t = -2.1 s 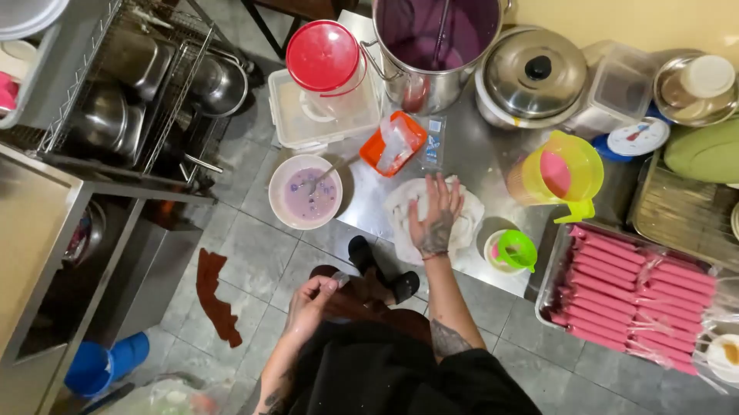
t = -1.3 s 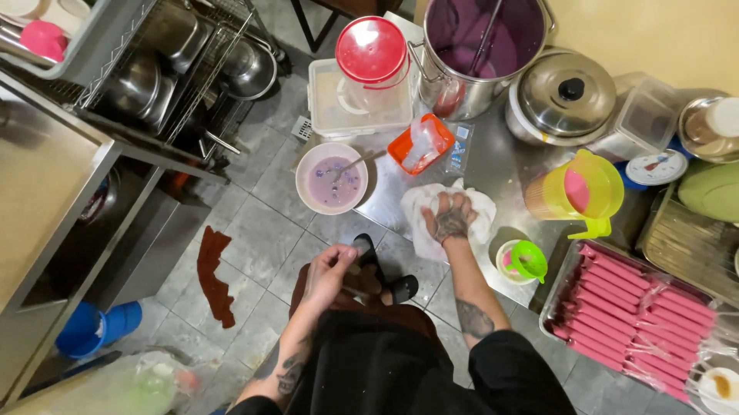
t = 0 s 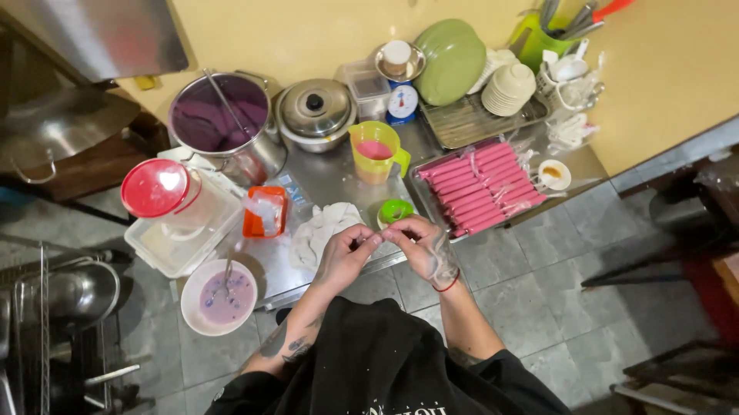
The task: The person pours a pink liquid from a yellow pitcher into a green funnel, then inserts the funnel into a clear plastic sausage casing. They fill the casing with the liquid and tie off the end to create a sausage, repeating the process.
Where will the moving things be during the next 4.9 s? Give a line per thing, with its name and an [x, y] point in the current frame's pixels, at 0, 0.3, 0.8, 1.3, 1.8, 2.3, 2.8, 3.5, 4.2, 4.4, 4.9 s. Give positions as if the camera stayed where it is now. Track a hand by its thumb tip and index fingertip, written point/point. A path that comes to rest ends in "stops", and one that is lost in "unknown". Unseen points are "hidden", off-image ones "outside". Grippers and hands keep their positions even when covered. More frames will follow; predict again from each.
clear plastic casing: [380, 235] [361, 239] [364, 247] [395, 251] [397, 251] [397, 258] [410, 256] [407, 252] [415, 245] stops
left hand: [379, 240]/[378, 244] [359, 243]/[358, 246] [358, 250]/[355, 251] [390, 254]/[388, 259] [393, 250]/[390, 260] [391, 258]/[388, 267] [406, 256]/[404, 265] [402, 248]/[399, 258] [407, 242]/[403, 249] stops
right hand: [383, 231]/[386, 229] [363, 234]/[359, 233] [364, 240]/[366, 246] [405, 247]/[400, 244] [397, 255]/[401, 239] [400, 247]/[403, 245] [420, 246]/[426, 243] [414, 247]/[413, 248] [422, 240]/[423, 223] [422, 250]/[434, 220] [424, 249]/[426, 246]

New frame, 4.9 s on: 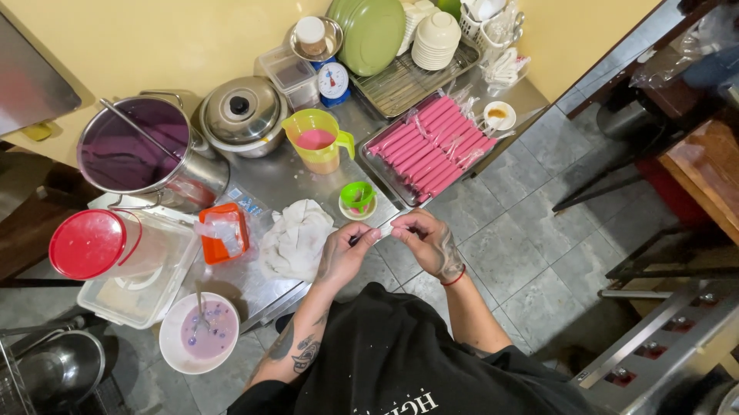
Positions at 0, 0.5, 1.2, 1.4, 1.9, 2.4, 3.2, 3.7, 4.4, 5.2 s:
clear plastic casing: [386, 229] [381, 236] [385, 248] [392, 247] [391, 251] [378, 243] [342, 223] [359, 191] [366, 187] [366, 184]
left hand: [378, 229]/[375, 236] [372, 233]/[371, 240] [388, 249]/[386, 250] [395, 256]/[389, 252] [399, 261]/[394, 253] [382, 253]/[376, 247] [339, 222]/[339, 222] [350, 195]/[348, 194] [364, 190]/[360, 189] [361, 185]/[358, 187]
right hand: [391, 230]/[392, 226] [385, 230]/[385, 228] [392, 241]/[398, 249] [397, 240]/[395, 242] [393, 246]/[392, 248] [382, 236]/[387, 241] [346, 219]/[352, 218] [350, 205]/[355, 174] [365, 185]/[368, 175] [368, 182]/[366, 176]

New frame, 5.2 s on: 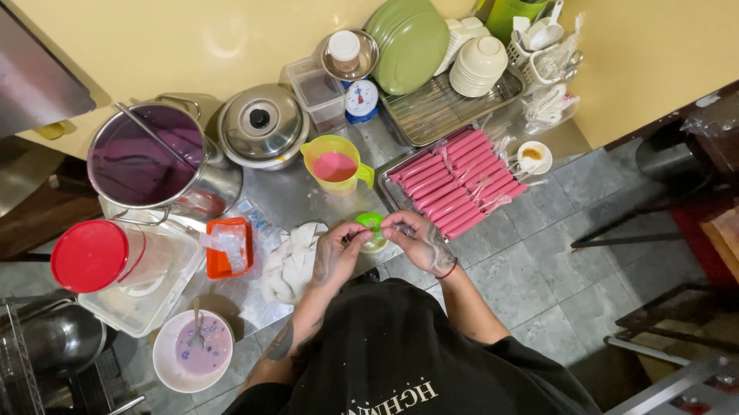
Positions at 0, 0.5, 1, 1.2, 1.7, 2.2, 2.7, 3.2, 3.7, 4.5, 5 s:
clear plastic casing: [378, 232] [387, 229] [380, 233] [376, 229] [364, 213] [364, 222] [367, 218] [340, 218] [332, 213] [342, 204] [338, 210]
green funnel: [369, 222] [369, 222] [369, 222] [369, 222] [369, 222] [369, 222] [369, 222] [374, 226] [386, 223] [431, 188] [409, 187]
left hand: [372, 233]/[368, 233] [383, 229]/[377, 228] [375, 227]/[370, 229] [366, 225]/[363, 227] [347, 226]/[341, 213] [374, 239]/[370, 195] [364, 219]/[364, 219] [333, 219]/[335, 219] [323, 220]/[329, 221] [338, 210]/[336, 207] [328, 215]/[331, 211]
right hand: [379, 230]/[378, 222] [386, 226]/[390, 232] [382, 234]/[384, 216] [382, 227]/[383, 231] [382, 219]/[379, 212] [374, 227]/[373, 223] [373, 215]/[374, 213] [390, 217]/[397, 240] [409, 226]/[405, 233] [457, 200]/[452, 213] [439, 201]/[434, 211]

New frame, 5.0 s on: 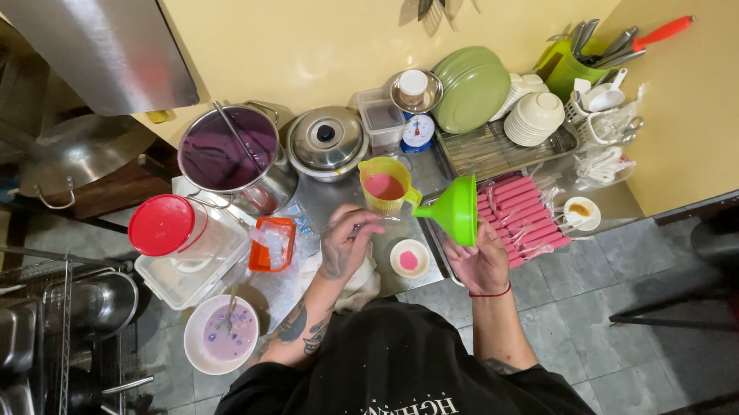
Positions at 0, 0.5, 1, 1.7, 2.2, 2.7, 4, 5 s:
clear plastic casing: [387, 218] [390, 215] [383, 220] [379, 230] [381, 234] [380, 235] [379, 235] [371, 236]
green funnel: [454, 211] [445, 214] [429, 215] [403, 211] [396, 212] [396, 212] [394, 215] [382, 212]
left hand: [378, 220]/[380, 217] [380, 217]/[382, 214] [397, 225]/[391, 205] [392, 230]/[387, 221] [386, 234]/[375, 202] [389, 240]/[375, 202] [388, 239]/[378, 203] [379, 235]/[368, 202]
right hand: [481, 228]/[475, 237] [469, 231]/[468, 239] [457, 229]/[457, 239] [433, 218]/[435, 226] [423, 215]/[427, 223] [424, 212]/[430, 222] [418, 212]/[427, 223] [411, 208]/[416, 215]

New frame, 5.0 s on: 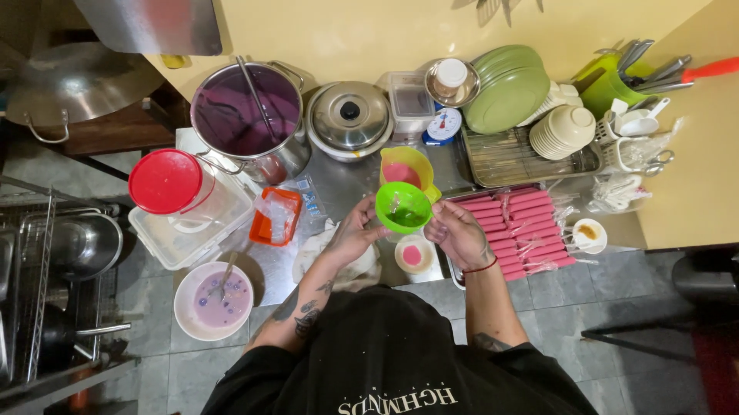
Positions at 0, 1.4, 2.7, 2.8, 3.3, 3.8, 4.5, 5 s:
clear plastic casing: [387, 229] hidden [369, 162] stops
green funnel: [403, 207] [338, 165] [377, 120] [377, 120] [378, 112] [378, 107] stops
yellow pitcher: [406, 171] [428, 158] [448, 86] [448, 83] [461, 72] stops
left hand: [396, 230]/[389, 194] [349, 186]/[340, 176] [374, 147]/[356, 127] [378, 146]/[356, 128] [370, 149]/[368, 157] [374, 137]/[372, 128] [373, 132]/[372, 118] [374, 134]/[373, 120]
right hand: [435, 208]/[439, 217] [465, 149]/[467, 156] outside/[514, 47] outside/[523, 41] outside/[539, 26] outside/[548, 23] outside/[550, 16] outside/[551, 16]

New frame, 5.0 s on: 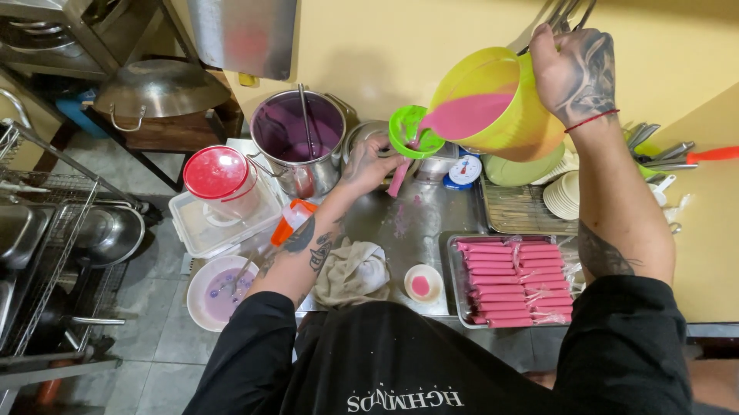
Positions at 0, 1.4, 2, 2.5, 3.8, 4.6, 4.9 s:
clear plastic casing: [398, 179] [376, 195] [375, 212] [393, 232] hidden [405, 202] [397, 209]
green funnel: [416, 131] [387, 152] [394, 176] [427, 198] hidden [435, 258] [435, 258]
yellow pitcher: [493, 105] [440, 194] [424, 218] stops
left hand: [408, 157]/[409, 146] [380, 176]/[375, 173] [383, 195]/[378, 205] [398, 223]/[398, 212] [393, 250]/[385, 227] [412, 207]/[405, 178] [411, 205]/[407, 175]
right hand: [542, 26]/[569, 71] [480, 187]/[477, 193] [456, 197]/[453, 196] [457, 208]/[453, 207] [403, 267]/[402, 241] [415, 195]/[420, 175] [405, 183]/[406, 183]

